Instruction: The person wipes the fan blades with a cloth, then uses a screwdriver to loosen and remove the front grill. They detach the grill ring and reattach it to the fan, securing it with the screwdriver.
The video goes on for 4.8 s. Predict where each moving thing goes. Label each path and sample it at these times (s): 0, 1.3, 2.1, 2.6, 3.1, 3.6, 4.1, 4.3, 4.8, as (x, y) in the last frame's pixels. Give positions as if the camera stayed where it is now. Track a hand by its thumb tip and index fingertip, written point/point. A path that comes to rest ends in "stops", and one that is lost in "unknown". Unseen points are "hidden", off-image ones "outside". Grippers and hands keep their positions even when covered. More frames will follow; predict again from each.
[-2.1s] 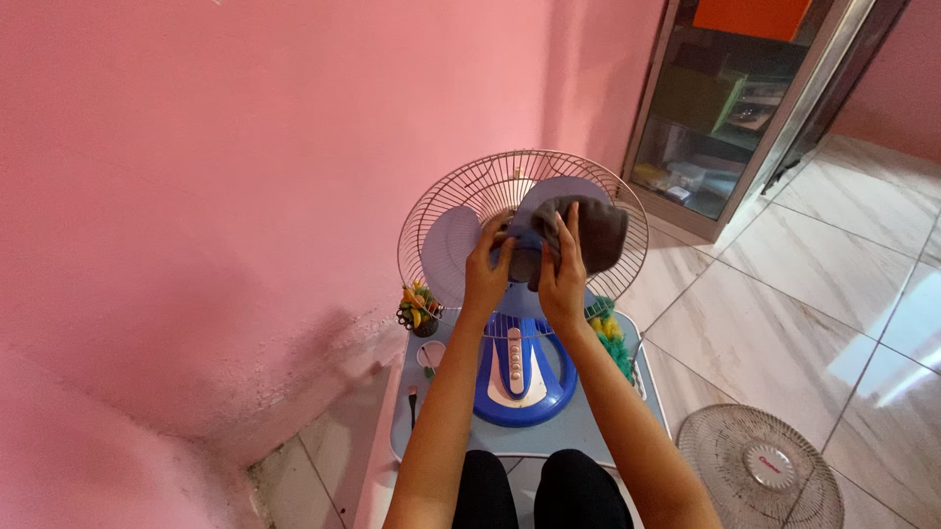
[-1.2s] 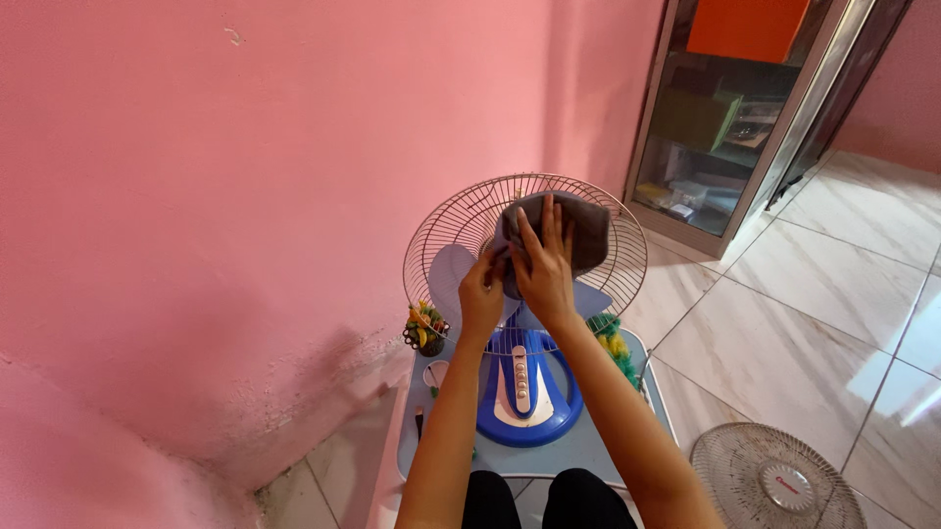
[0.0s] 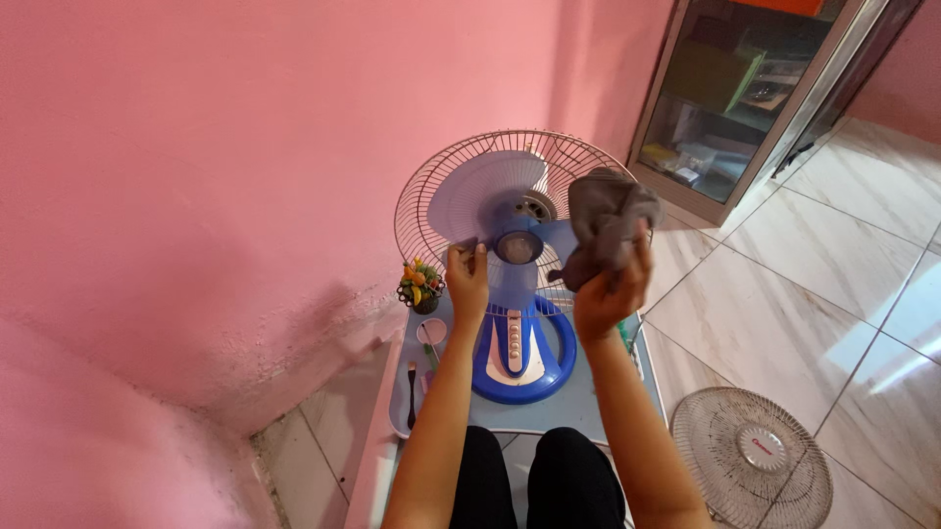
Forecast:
dark gray cloth: (606, 225) (562, 207) (593, 184) (557, 186) (589, 220) (559, 226) (591, 223) (638, 214) (563, 223)
left hand: (482, 247)/(478, 246) (503, 233)/(508, 203) (495, 230)/(493, 217) (494, 239)/(495, 219) (492, 235)/(491, 223) (485, 244)/(484, 234) (487, 246)/(485, 240) (484, 252)/(479, 244) (494, 271)/(494, 268)
right hand: (618, 259)/(626, 240) (528, 238)/(517, 206) (550, 198)/(560, 157) (512, 214)/(504, 176) (563, 231)/(564, 193) (524, 250)/(506, 224) (560, 250)/(546, 222) (621, 235)/(615, 202) (539, 248)/(527, 217)

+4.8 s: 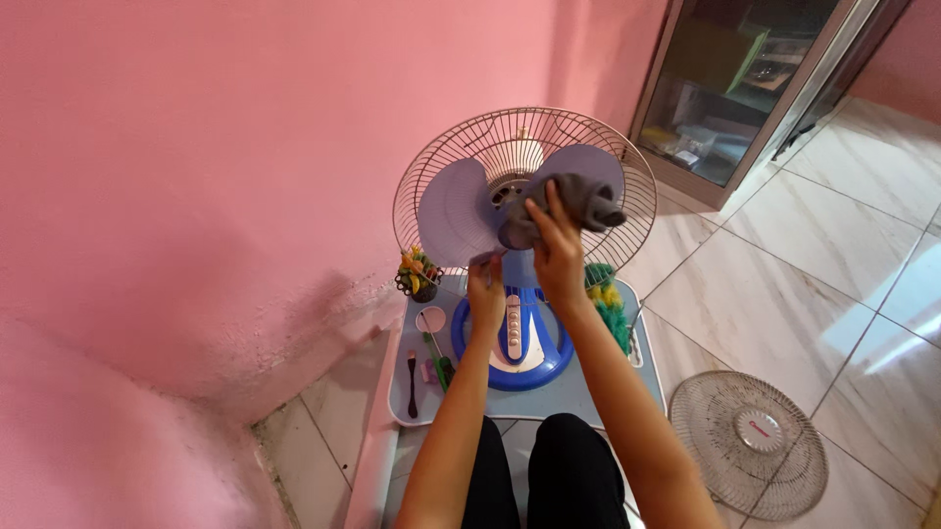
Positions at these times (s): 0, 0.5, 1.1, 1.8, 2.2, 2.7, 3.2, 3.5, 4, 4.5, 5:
dark gray cloth: (566, 209) (574, 225) (578, 202) (613, 217) (573, 219) (586, 235) (583, 222) (593, 227) (598, 196) (600, 224) (623, 228)
left hand: (496, 259)/(496, 255) (508, 271)/(501, 251) (528, 251)/(506, 202) (525, 257)/(483, 220) (523, 271)/(488, 239) (524, 279)/(488, 240) (518, 255)/(505, 213) (519, 256)/(502, 217) (519, 252)/(512, 211) (515, 256)/(508, 221) (516, 260)/(500, 225)
right hand: (542, 234)/(529, 203) (543, 252)/(549, 214) (544, 231)/(538, 186) (594, 237)/(594, 200) (531, 254)/(514, 223) (562, 252)/(555, 222) (544, 243)/(539, 210) (561, 246)/(558, 211) (558, 212)/(561, 174) (571, 236)/(580, 202) (614, 246)/(618, 215)

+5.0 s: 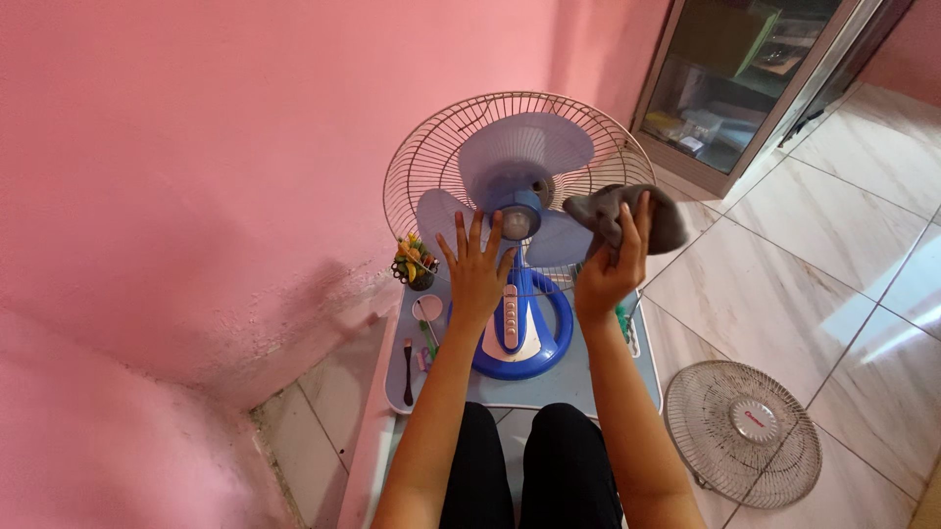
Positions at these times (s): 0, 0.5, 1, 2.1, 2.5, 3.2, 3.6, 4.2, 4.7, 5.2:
dark gray cloth: (629, 219) (582, 226) (592, 229) (540, 330) (525, 341) (512, 359) (481, 367) (390, 377) (363, 386) (380, 385)
left hand: (516, 249)/(501, 212) (517, 260)/(502, 219) (518, 263)/(498, 219) (494, 319)/(519, 319) (500, 334)/(502, 320) (492, 341)/(486, 339) (460, 349)/(455, 348) (366, 372)/(368, 379) (341, 381)/(348, 387) (365, 379)/(366, 385)
right hand: (619, 237)/(625, 205) (548, 241)/(545, 211) (557, 241)/(564, 204) (562, 327)/(555, 292) (552, 329)/(551, 312) (527, 349)/(533, 340) (500, 355)/(504, 355) (410, 364)/(424, 348) (376, 369)/(387, 355) (396, 368)/(407, 352)

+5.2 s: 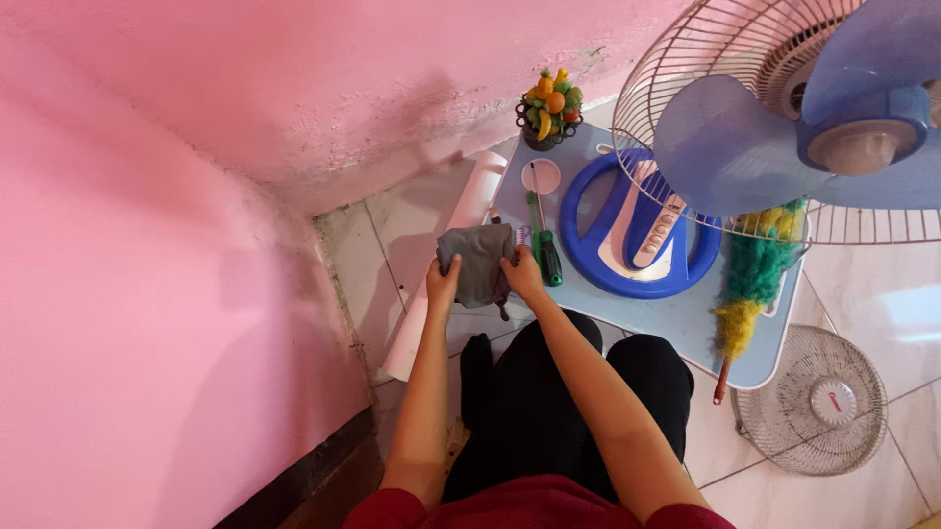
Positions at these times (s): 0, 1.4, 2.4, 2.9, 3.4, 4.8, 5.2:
dark gray cloth: (478, 263) (506, 265) (543, 301) stops
green and black screwdriver: (544, 235) (552, 245) (732, 274) (850, 294) (832, 291) (916, 303) outside
blue table fan: (860, 145) (860, 145) (860, 145) (833, 144) (873, 146) (906, 165) (916, 155)
left hand: (460, 248)/(455, 253) (504, 262)/(460, 235) (612, 193)/(578, 149) (599, 144)/(598, 133) (613, 166)/(607, 146) (755, 106)/(745, 82) (687, 173)/(657, 117)
right hand: (496, 249)/(511, 234) (558, 257)/(564, 253) (802, 327)/(787, 307) (872, 368)/(900, 344) (847, 360)/(881, 344) (920, 378)/outside outside

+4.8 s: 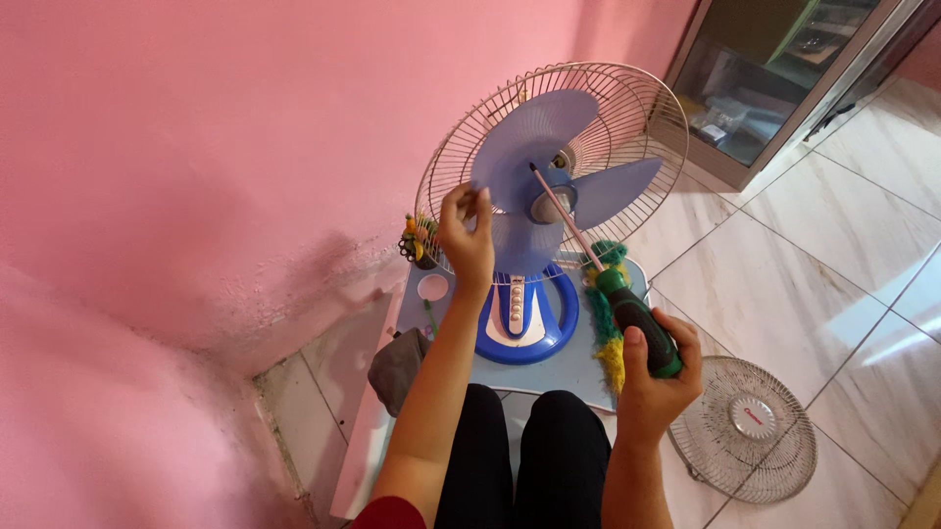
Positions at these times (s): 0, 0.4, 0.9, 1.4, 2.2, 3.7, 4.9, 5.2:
green and black screwdriver: (610, 281) (619, 266) (603, 260) (590, 246) (592, 206) stops
left hand: (485, 193)/(474, 182) (476, 243)/(431, 215) (467, 241)/(444, 223) (463, 213)/(444, 185) (460, 204)/(447, 176) (422, 216)/(415, 197) stops
right hand: (633, 328)/(653, 318) (634, 318)/(671, 312) (616, 312)/(651, 306) (592, 287)/(622, 280) (604, 218)/(636, 217) (609, 229)/(645, 216) (598, 234)/(635, 215) (599, 228)/(630, 216)

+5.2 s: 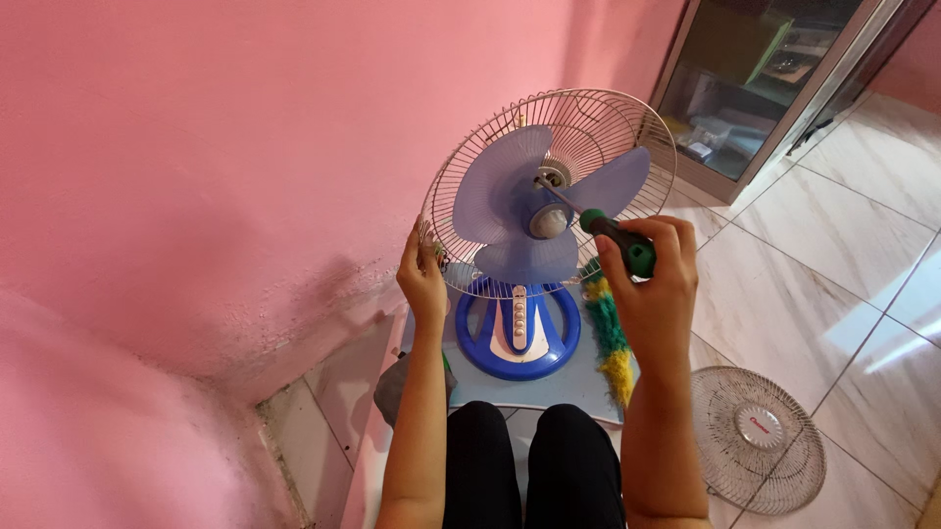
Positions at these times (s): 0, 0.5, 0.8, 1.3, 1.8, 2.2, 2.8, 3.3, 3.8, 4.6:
green and black screwdriver: (593, 222) (588, 226) (583, 229) (598, 231) (588, 233) (591, 239) (596, 243) (595, 237) (592, 243) (577, 221)
right hand: (599, 240)/(627, 229) (592, 270)/(615, 233) (583, 269)/(612, 242) (619, 239)/(651, 255) (593, 270)/(622, 252) (600, 280)/(609, 262) (601, 278)/(617, 261) (612, 252)/(642, 258) (593, 285)/(621, 251) (582, 254)/(610, 225)

